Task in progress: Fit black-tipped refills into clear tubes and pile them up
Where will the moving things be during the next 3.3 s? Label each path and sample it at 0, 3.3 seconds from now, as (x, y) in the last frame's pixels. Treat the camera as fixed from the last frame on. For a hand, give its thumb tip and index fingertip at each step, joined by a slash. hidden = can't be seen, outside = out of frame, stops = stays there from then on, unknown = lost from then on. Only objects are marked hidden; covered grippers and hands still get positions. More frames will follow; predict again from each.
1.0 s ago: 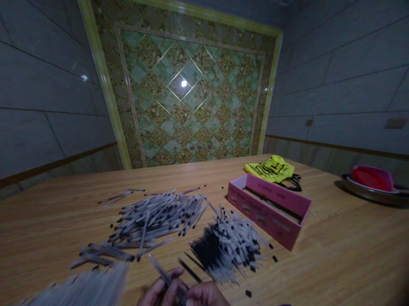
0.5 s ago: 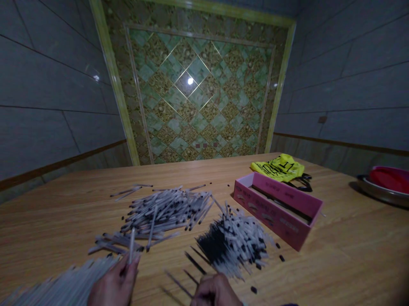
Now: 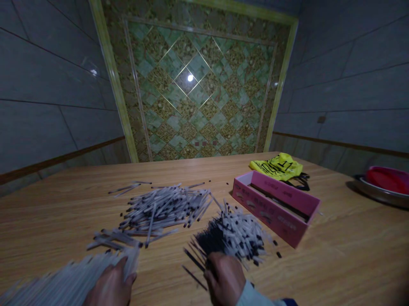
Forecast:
left hand: (131, 271)/(129, 262) (175, 265)/(176, 263)

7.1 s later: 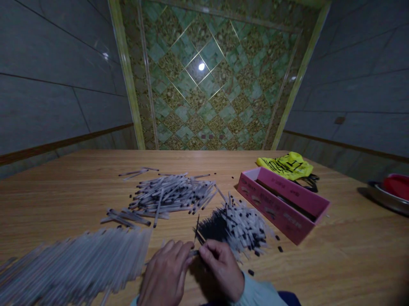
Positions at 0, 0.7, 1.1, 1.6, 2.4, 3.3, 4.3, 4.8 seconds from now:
clear pen tube with black end: (190, 253) (190, 256) (190, 258) (190, 258) (190, 257) (191, 256) (156, 270) (156, 270)
left hand: (188, 260)/(196, 249) (185, 259)/(191, 262) (185, 261)/(192, 262) (184, 261)/(191, 265) (186, 258)/(190, 263) (184, 258)/(189, 264) (141, 253)/(153, 256) (138, 254)/(152, 255)
right hand: (199, 247)/(205, 265) (198, 250)/(201, 264) (197, 250)/(200, 268) (194, 260)/(198, 259) (193, 260)/(197, 255) (200, 249)/(204, 256) (223, 238)/(226, 242) (218, 250)/(224, 250)

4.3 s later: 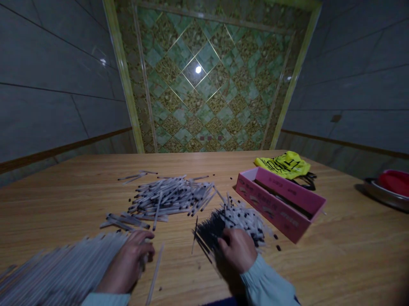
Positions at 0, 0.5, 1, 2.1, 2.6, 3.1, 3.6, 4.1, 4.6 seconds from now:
clear pen tube with black end: hidden hidden hidden hidden hidden hidden hidden (196, 246) (206, 281)
left hand: (141, 256)/(153, 260) (138, 258)/(152, 258) (152, 255)/(153, 260) (175, 254)/(180, 259) (175, 254)/(180, 258) (174, 255)/(179, 259) (173, 257)/(180, 257) (173, 255)/(178, 256) (173, 256)/(176, 259)
right hand: (222, 239)/(225, 243) (218, 252)/(223, 251) (227, 219)/(228, 221) (197, 217)/(199, 215) (195, 216)/(198, 214) (201, 213)/(197, 211) (187, 209)/(184, 209) (219, 242)/(218, 239) (213, 265)/(211, 269)

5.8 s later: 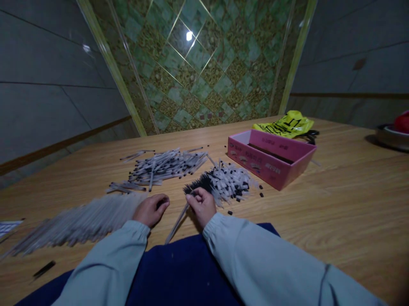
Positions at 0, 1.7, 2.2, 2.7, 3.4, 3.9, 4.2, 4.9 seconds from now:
clear pen tube with black end: (178, 222) (185, 195) (175, 207) (175, 207) (165, 200) stops
left hand: (170, 204)/(171, 204) (183, 241)/(187, 245) unknown
right hand: (186, 196)/(191, 200) (201, 191)/(205, 191) (194, 194)/(196, 195) (194, 194)/(196, 196) (191, 195)/(188, 206) (183, 204)/(186, 217) (186, 203)/(188, 215) (188, 211)/(189, 211)

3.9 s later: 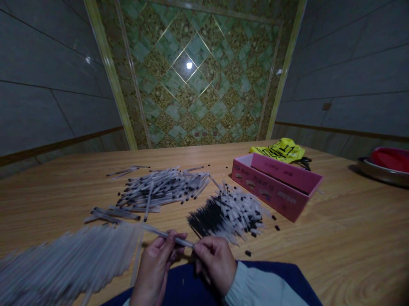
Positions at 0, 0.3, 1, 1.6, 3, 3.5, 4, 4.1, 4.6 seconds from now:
clear pen tube with black end: (169, 237) (169, 237) (169, 236) (168, 237) (169, 238) (180, 252) (187, 259) (187, 259) (170, 244)
left hand: (177, 234)/(183, 234) (177, 234)/(182, 235) (178, 234)/(183, 234) (179, 235)/(183, 233) (171, 230)/(176, 236) (182, 236)/(190, 245) (194, 244)/(200, 262) (193, 243)/(200, 260) (172, 228)/(179, 233)
right hand: (193, 241)/(194, 259) (195, 239)/(196, 255) (195, 250)/(197, 250) (196, 248)/(196, 251) (223, 212)/(223, 211) (223, 209)/(220, 201) (205, 225)/(205, 223) (206, 223)/(205, 223) (185, 280)/(175, 276)

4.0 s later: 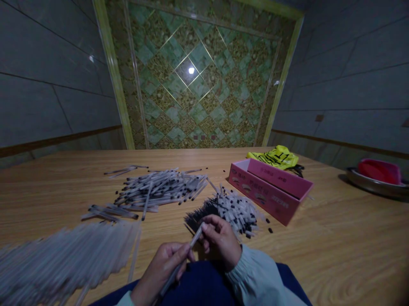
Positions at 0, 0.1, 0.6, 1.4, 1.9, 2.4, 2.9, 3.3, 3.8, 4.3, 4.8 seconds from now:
clear pen tube with black end: (183, 258) (184, 258) (167, 242) (160, 225) (165, 230) (182, 250) (173, 241) stops
thin black refill: hidden hidden hidden (180, 276) (208, 218) hidden hidden hidden hidden hidden hidden
left hand: (191, 243)/(196, 262) (191, 243)/(196, 260) (170, 228)/(176, 233) (161, 227)/(162, 219) (166, 228)/(171, 222) (182, 243)/(190, 246) (181, 238)/(184, 232) (180, 240)/(180, 242) (179, 233)/(178, 236) (181, 235)/(180, 237) (178, 235)/(177, 238)
right hand: (202, 225)/(202, 224) (204, 223)/(202, 223) (183, 275)/(172, 273) (179, 276)/(176, 280) (208, 231)/(205, 233) (204, 228)/(201, 221) (198, 234)/(199, 256) (197, 247)/(189, 267) (191, 248)/(188, 262) (189, 256)/(194, 267) (193, 242)/(191, 272)

